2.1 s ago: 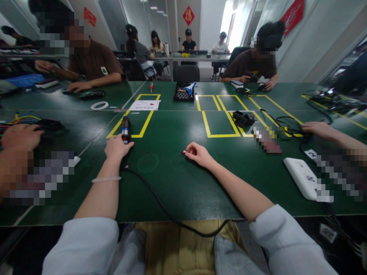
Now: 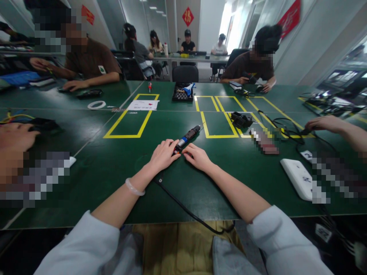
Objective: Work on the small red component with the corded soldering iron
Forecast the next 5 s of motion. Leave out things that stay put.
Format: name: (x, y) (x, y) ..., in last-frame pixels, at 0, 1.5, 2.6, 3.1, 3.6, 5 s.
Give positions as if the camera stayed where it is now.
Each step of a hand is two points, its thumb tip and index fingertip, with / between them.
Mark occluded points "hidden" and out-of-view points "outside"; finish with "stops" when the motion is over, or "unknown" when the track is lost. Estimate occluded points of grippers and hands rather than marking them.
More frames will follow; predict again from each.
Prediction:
black and blue corded tool: (187, 138) (121, 127) (118, 132) (118, 132) (120, 128) (188, 142)
left hand: (179, 155)/(179, 141) (128, 135)/(124, 136) (182, 154)/(185, 146) (182, 155)/(182, 152) (128, 139)/(117, 132) (179, 159)/(182, 145)

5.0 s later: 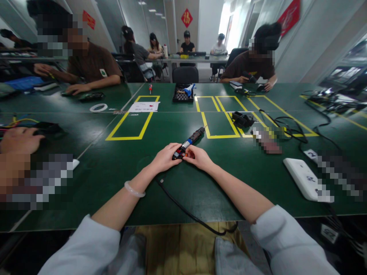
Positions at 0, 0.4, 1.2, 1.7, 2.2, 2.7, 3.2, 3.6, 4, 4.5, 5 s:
black and blue corded tool: (189, 143) (190, 143) (192, 142) (160, 132) (120, 131) (119, 134) (119, 134) (119, 134) (119, 134) (119, 134) (120, 129)
left hand: (180, 160)/(184, 146) (182, 161)/(185, 147) (184, 158)/(185, 145) (157, 145)/(153, 135) (127, 142)/(114, 137) (141, 136)/(139, 136) (182, 157)/(185, 151) (183, 158)/(183, 154) (183, 158)/(183, 154) (183, 157)/(183, 155) (133, 140)/(122, 132)

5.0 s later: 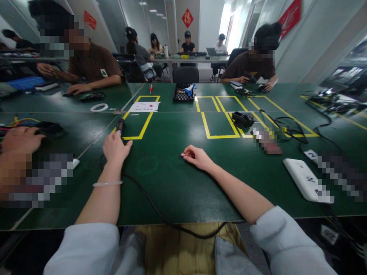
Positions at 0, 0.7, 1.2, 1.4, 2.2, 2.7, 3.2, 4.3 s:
black and blue corded tool: (120, 128) (128, 132) (171, 136) (184, 141) (187, 144) (189, 143) (188, 144) (169, 134)
left hand: (133, 140)/(122, 132) (136, 146)/(127, 137) (169, 153)/(168, 139) (177, 158)/(180, 144) (179, 161)/(184, 146) (180, 161)/(185, 146) (182, 162)/(185, 146) (166, 148)/(164, 136)

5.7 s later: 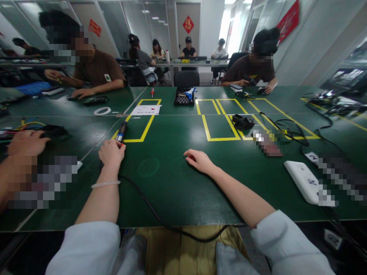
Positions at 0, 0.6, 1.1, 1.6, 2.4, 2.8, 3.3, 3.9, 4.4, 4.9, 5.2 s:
black and blue corded tool: (120, 134) (122, 133) (121, 137) (121, 137) (121, 137) (121, 137) (121, 135) (123, 135) (161, 136) (186, 144) (188, 146)
left hand: (126, 145)/(119, 145) (127, 142)/(124, 142) (181, 157)/(184, 153) (184, 161)/(187, 153) (184, 160)/(185, 156) (182, 157)/(183, 155) (130, 144)/(117, 139) (133, 146)/(122, 142) (164, 152)/(159, 142) (182, 162)/(182, 147) (183, 164)/(184, 148)

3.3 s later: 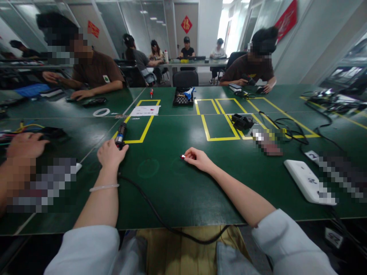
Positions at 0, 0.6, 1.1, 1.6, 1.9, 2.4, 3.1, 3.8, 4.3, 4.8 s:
black and blue corded tool: (120, 137) (122, 136) (161, 137) (185, 144) (187, 146) (188, 147) (188, 144) (134, 133) (125, 133) (124, 136)
left hand: (129, 145)/(116, 140) (132, 147)/(121, 143) (164, 153)/(158, 143) (181, 162)/(181, 147) (183, 165)/(184, 149) (184, 165)/(185, 149) (182, 160)/(182, 146) (135, 145)/(127, 138) (128, 145)/(119, 139) (145, 140)/(144, 139)

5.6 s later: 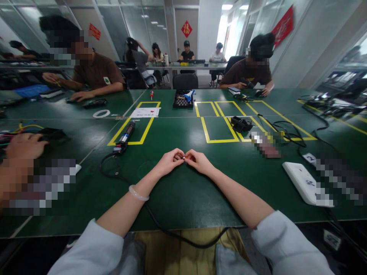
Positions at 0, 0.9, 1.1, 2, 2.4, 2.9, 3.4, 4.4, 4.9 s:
black and blue corded tool: (124, 137) (124, 137) (124, 137) (125, 136) (125, 136) (141, 135) (183, 144) (193, 148) (194, 147)
left hand: (185, 161)/(185, 157) (185, 160)/(186, 157) (183, 155)/(185, 155) (113, 144)/(112, 147) (131, 146)/(120, 144) (144, 148)/(136, 142) (176, 159)/(176, 146) (185, 166)/(187, 150) (186, 163)/(187, 150)

